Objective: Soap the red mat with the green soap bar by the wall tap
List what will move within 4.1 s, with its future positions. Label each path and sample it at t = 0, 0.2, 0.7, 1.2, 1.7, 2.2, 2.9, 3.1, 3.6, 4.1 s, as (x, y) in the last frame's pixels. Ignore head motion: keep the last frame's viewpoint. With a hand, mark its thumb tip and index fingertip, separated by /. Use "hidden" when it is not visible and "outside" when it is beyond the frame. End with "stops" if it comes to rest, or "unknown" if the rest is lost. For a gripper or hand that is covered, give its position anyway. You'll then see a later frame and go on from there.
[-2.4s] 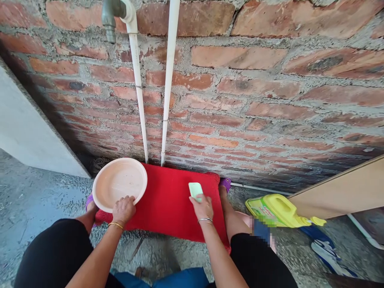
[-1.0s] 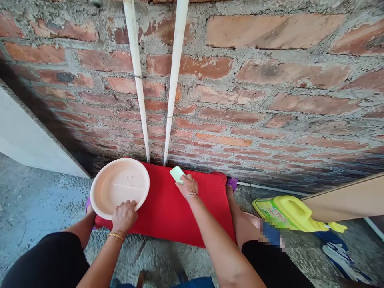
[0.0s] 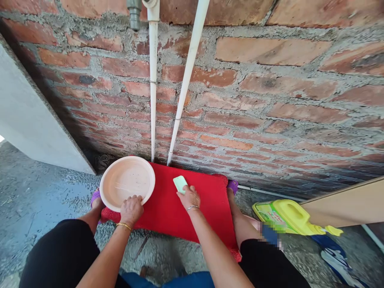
green soap bar: (181, 185) (217, 199) (160, 203) (225, 213) (210, 213) (201, 207) (189, 200) (191, 198) (195, 195) (229, 207)
right hand: (179, 193)/(182, 190) (210, 202)/(213, 204) (161, 214)/(164, 208) (215, 215)/(220, 214) (206, 223)/(209, 220) unknown

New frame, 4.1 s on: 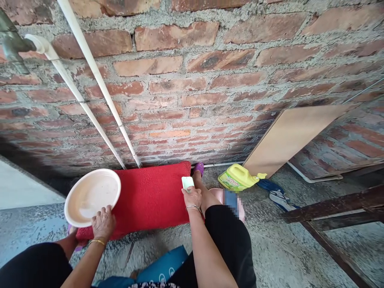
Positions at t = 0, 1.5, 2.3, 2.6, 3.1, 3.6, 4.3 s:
green soap bar: (188, 185) (144, 231) (150, 208) (131, 204) (133, 196) (133, 190) (153, 184)
left hand: (112, 214)/(109, 209) (141, 238)/(140, 223) (151, 216)/(143, 211) (137, 208)/(127, 209) (139, 200)/(128, 201) (138, 192)/(129, 195) (155, 190)/(147, 187)
right hand: (184, 189)/(186, 190) (145, 218)/(146, 211) (172, 196)/(172, 198) stops

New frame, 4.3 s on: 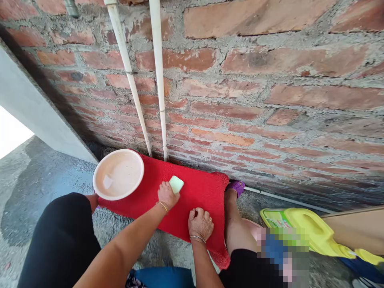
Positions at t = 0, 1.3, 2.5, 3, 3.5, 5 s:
green soap bar: (176, 185) (189, 170) (160, 182) (180, 190) (190, 201) (161, 218)
left hand: (176, 192)/(169, 185) (192, 178)/(183, 172) (163, 189)/(154, 184) (182, 200)/(173, 191) (190, 212)/(182, 200) (140, 228)/(148, 209)
right hand: (195, 209)/(196, 211) (195, 210)/(196, 211) (195, 209)/(196, 211) (195, 210)/(196, 212) (195, 210)/(196, 212) (157, 228)/(164, 219)

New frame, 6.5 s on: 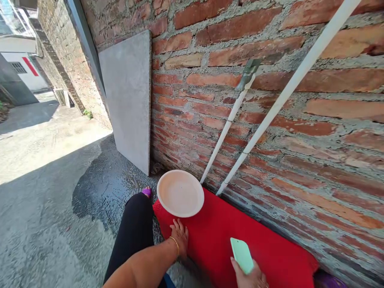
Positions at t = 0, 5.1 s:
left hand: (186, 237)/(187, 227) (191, 246)/(187, 223)

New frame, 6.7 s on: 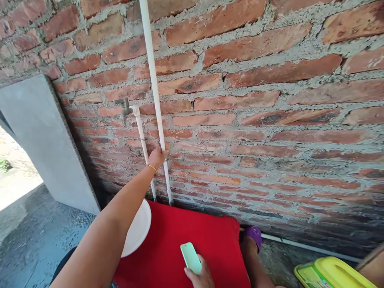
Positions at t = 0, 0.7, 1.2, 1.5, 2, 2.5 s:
green soap bar: (191, 258) (190, 258) (190, 258) (188, 258) (168, 261) (168, 257)
left hand: (166, 151)/(162, 153) (150, 149)/(144, 149) (147, 152)/(145, 154) (150, 161)/(145, 159) (143, 283)/(142, 274) (133, 284)/(131, 262)
right hand: (210, 247)/(213, 231) (224, 233)/(229, 220) (187, 266)/(192, 255) (188, 268)/(193, 256) (173, 273)/(174, 252) (168, 268)/(173, 253)

